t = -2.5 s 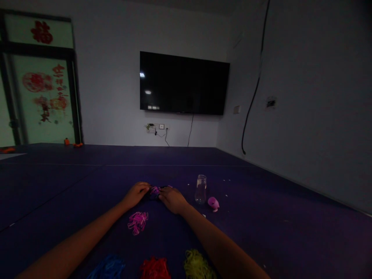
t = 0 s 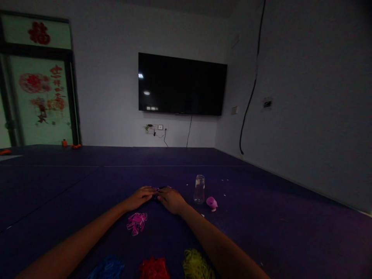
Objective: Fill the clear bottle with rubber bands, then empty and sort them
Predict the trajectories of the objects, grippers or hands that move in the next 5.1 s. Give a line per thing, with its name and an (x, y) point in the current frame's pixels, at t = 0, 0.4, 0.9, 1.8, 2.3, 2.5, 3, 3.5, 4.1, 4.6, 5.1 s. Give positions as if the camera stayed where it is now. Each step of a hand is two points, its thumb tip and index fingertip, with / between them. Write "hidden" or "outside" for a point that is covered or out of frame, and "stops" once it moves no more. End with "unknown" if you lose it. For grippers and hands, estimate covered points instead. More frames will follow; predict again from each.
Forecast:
left hand: (153, 196)/(159, 194) (153, 198)/(158, 196) (153, 197)/(158, 194) (149, 190)/(141, 203) (144, 188)/(146, 193) (144, 189)/(144, 196) (144, 190)/(146, 194) (143, 188)/(141, 198) (144, 188)/(144, 195) (145, 188)/(145, 196) (146, 189)/(144, 199)

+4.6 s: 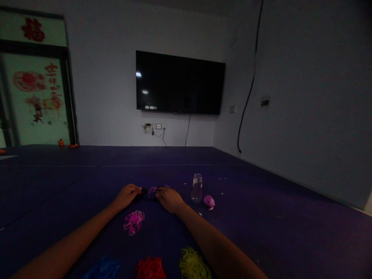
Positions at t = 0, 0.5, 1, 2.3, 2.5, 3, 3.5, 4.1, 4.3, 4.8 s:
left hand: (142, 187)/(143, 195) (143, 189)/(142, 198) (150, 193)/(153, 196) (151, 191)/(155, 189) (153, 192)/(157, 189) (151, 191)/(156, 190) (144, 184)/(148, 190) (140, 187)/(142, 201) (147, 189)/(151, 191) (149, 192)/(153, 194)

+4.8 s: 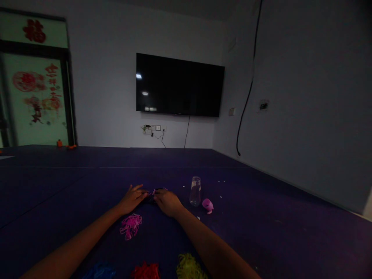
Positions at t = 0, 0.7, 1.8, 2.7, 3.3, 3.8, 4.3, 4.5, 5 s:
left hand: (148, 194)/(151, 196) (146, 193)/(150, 196) (143, 187)/(141, 199) (148, 200)/(153, 197) (148, 196)/(153, 195) (138, 184)/(142, 190) (140, 184)/(144, 190) (139, 183)/(144, 189) (141, 185)/(145, 192)
right hand: (155, 199)/(153, 200) (155, 198)/(153, 201) (162, 196)/(156, 190) (151, 203)/(150, 196) (152, 200)/(150, 197) (152, 202)/(152, 194) (157, 196)/(153, 195) (161, 193)/(157, 194) (158, 200)/(153, 202)

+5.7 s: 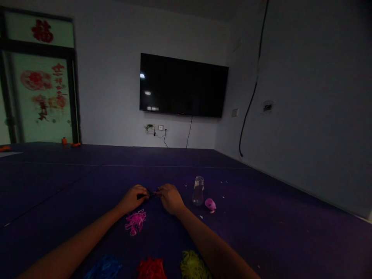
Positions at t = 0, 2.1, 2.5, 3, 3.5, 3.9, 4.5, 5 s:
left hand: (149, 198)/(150, 200) (150, 196)/(154, 196) (150, 198)/(156, 197) (148, 196)/(154, 196) (150, 200)/(157, 197) (151, 202)/(158, 197) (150, 195)/(155, 195) (149, 193)/(153, 193)

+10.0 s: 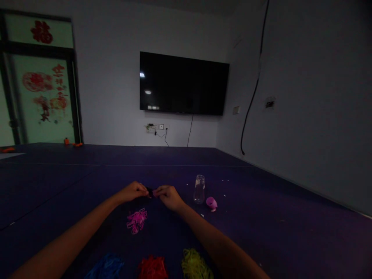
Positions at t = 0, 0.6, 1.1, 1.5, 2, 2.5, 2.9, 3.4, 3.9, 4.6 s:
left hand: (149, 194)/(149, 200) (144, 180)/(147, 187) (152, 197)/(157, 194) (152, 198)/(158, 194) (153, 199)/(159, 193) (147, 186)/(152, 184) (145, 184)/(151, 183) (145, 184)/(151, 184) (151, 190)/(157, 186) (143, 182)/(151, 191)
right hand: (160, 197)/(152, 200) (160, 192)/(153, 193) (162, 200)/(154, 200) (164, 198)/(157, 197) (165, 196)/(158, 190) (160, 201)/(153, 194) (159, 201)/(153, 196) (160, 199)/(153, 194) (165, 197)/(156, 186) (166, 197)/(161, 194)

